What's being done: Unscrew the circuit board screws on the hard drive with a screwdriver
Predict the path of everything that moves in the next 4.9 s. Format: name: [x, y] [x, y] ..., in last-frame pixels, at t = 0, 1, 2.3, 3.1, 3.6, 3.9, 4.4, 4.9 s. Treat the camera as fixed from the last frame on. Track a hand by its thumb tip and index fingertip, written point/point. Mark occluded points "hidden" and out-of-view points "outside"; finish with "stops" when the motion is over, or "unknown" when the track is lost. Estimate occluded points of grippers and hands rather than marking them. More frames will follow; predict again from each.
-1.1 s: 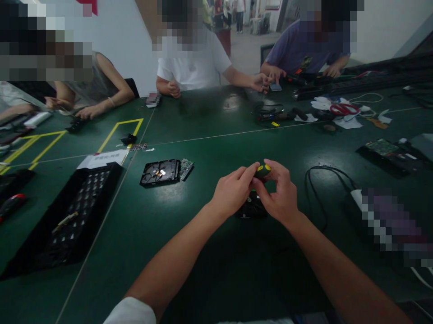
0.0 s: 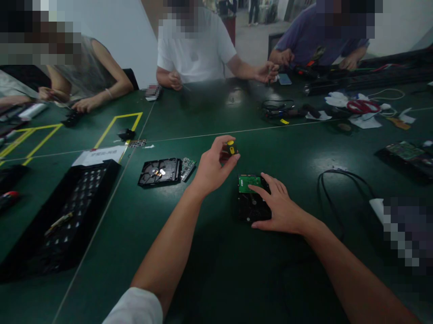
black and yellow screwdriver: [231, 149] [234, 153] [240, 156] stops
left hand: [237, 158]/[235, 140] [240, 160]/[242, 142] [241, 161]/[252, 143] [241, 161]/[251, 144] [242, 162]/[252, 145] [242, 164]/[254, 153] [241, 162]/[252, 147] [242, 163]/[252, 146]

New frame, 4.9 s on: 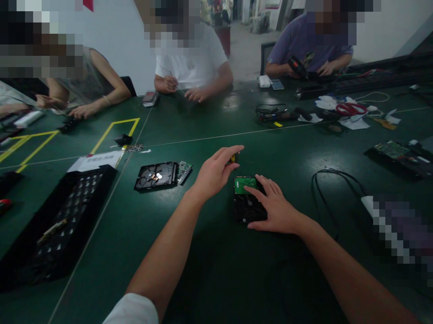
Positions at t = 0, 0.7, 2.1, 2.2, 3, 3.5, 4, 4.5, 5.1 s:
black and yellow screwdriver: [235, 158] [234, 158] [232, 161] [229, 158] [231, 160] [230, 158] [229, 156] [224, 155] [225, 155]
left hand: [236, 163]/[245, 146] [241, 163]/[244, 151] [232, 149]/[239, 153] [237, 151]/[240, 154] [230, 149]/[239, 146] [243, 159]/[233, 153] [230, 148]/[235, 146] [230, 149]/[233, 145] [235, 150]/[227, 149]

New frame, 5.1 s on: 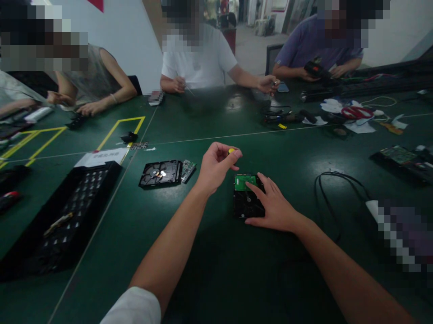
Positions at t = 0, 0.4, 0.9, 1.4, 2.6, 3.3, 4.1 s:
left hand: [241, 151]/[233, 150] [238, 148]/[243, 150] [242, 152]/[236, 149] [236, 150]/[245, 149] [239, 151]/[242, 148] [238, 149]/[238, 148] [241, 152]/[238, 156]

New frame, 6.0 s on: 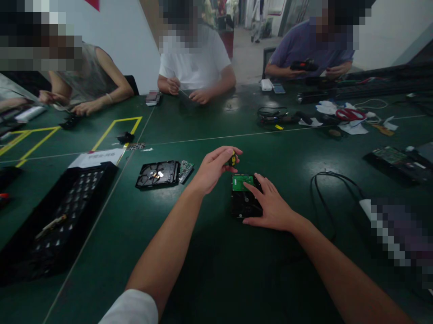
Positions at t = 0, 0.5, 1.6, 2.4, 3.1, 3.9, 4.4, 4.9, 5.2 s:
black and yellow screwdriver: [233, 161] [226, 153] [230, 160] [228, 156] [232, 157] [225, 154] [227, 158] [227, 155] [226, 153]
left hand: [234, 150]/[242, 153] [234, 147]/[232, 148] [235, 151]/[235, 152] [235, 150]/[230, 148] [242, 156]/[233, 153] [235, 149]/[232, 148] [228, 146]/[229, 147] [228, 147]/[229, 145] [233, 149]/[229, 148]

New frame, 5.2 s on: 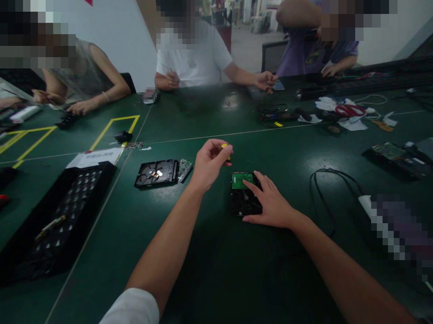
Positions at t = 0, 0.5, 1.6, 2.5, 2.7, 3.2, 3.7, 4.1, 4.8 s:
black and yellow screwdriver: [225, 150] [224, 151] [229, 153] [229, 153] [230, 153] [228, 153] [229, 153] [230, 152] [234, 153]
left hand: [231, 147]/[228, 145] [234, 147]/[229, 145] [238, 152]/[233, 147] [238, 152]/[234, 148] [239, 152]/[234, 148] [240, 155]/[230, 151] [239, 152]/[232, 148] [240, 153]/[233, 148] [242, 153]/[238, 148]

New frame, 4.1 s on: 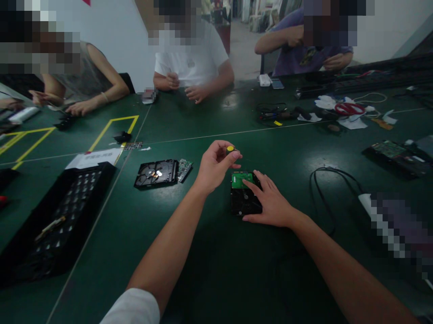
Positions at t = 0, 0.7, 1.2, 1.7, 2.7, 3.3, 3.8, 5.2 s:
left hand: [240, 152]/[233, 148] [242, 153]/[237, 148] [244, 155]/[238, 149] [238, 151]/[240, 148] [241, 154]/[233, 147] [233, 145]/[236, 148] [238, 150]/[232, 149] [230, 150]/[239, 147]

